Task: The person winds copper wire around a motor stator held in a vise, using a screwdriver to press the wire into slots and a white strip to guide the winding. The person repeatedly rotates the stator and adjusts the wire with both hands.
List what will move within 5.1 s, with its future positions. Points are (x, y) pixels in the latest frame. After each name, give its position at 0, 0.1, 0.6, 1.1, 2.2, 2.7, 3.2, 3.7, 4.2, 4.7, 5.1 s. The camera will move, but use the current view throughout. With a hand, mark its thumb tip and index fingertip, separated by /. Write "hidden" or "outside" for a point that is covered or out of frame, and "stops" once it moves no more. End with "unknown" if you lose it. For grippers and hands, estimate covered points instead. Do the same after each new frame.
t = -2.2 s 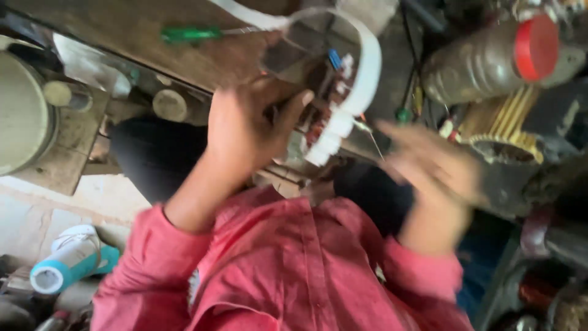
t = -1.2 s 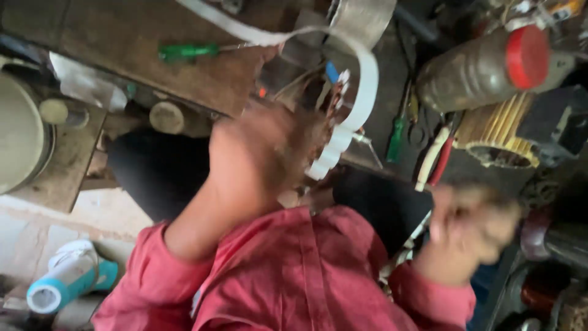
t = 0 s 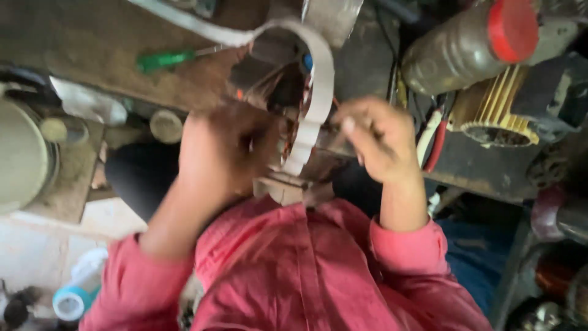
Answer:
thin copper wire: (322, 136) (359, 149) (352, 148) (346, 149) (352, 166) hidden hidden hidden hidden hidden hidden
left hand: (290, 140)/(289, 143) (279, 121)/(278, 123) (286, 128)/(281, 127) (299, 135)/(291, 129) (341, 225)/(341, 208) (341, 233)/(354, 224) (316, 201)/(313, 201) (305, 181)/(302, 190) (276, 165)/(270, 175) (288, 146)/(277, 155) (338, 238)/(344, 224)
right hand: (357, 145)/(348, 147) (386, 164)/(369, 165) (401, 163)/(396, 161) (430, 156)/(419, 151) (411, 200)/(397, 194) (386, 192)/(372, 191) (359, 173)/(351, 168) (345, 165)/(328, 166) (332, 151)/(324, 150) (337, 140)/(328, 139) (366, 195)/(359, 199)

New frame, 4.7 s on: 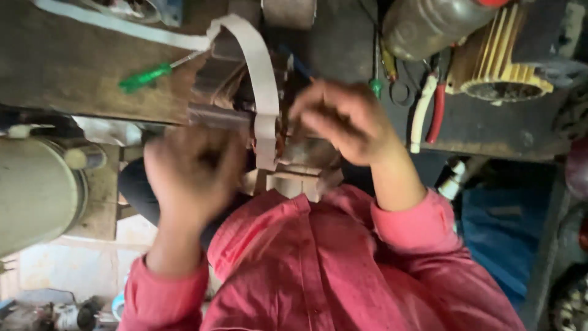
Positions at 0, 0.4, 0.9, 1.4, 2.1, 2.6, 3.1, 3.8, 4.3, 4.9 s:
thin copper wire: hidden hidden (343, 126) hidden hidden hidden (279, 136) (266, 138) (265, 142) (266, 143)
left hand: (262, 140)/(254, 151) (316, 227)/(318, 213) (256, 124)/(252, 123) (178, 211)/(180, 182) (138, 256)/(179, 193) (93, 305)/(164, 202) (86, 286)/(169, 194) (117, 238)/(181, 185) (91, 247)/(172, 195) (85, 243)/(170, 190)
right hand: (317, 125)/(309, 125) (343, 179)/(340, 183) (406, 119)/(404, 116) (299, 132)/(297, 126) (289, 127)/(293, 125) (300, 130)/(310, 120) (277, 132)/(292, 113) (273, 125)/(274, 126) (270, 121)/(273, 126) (275, 122)/(275, 133)

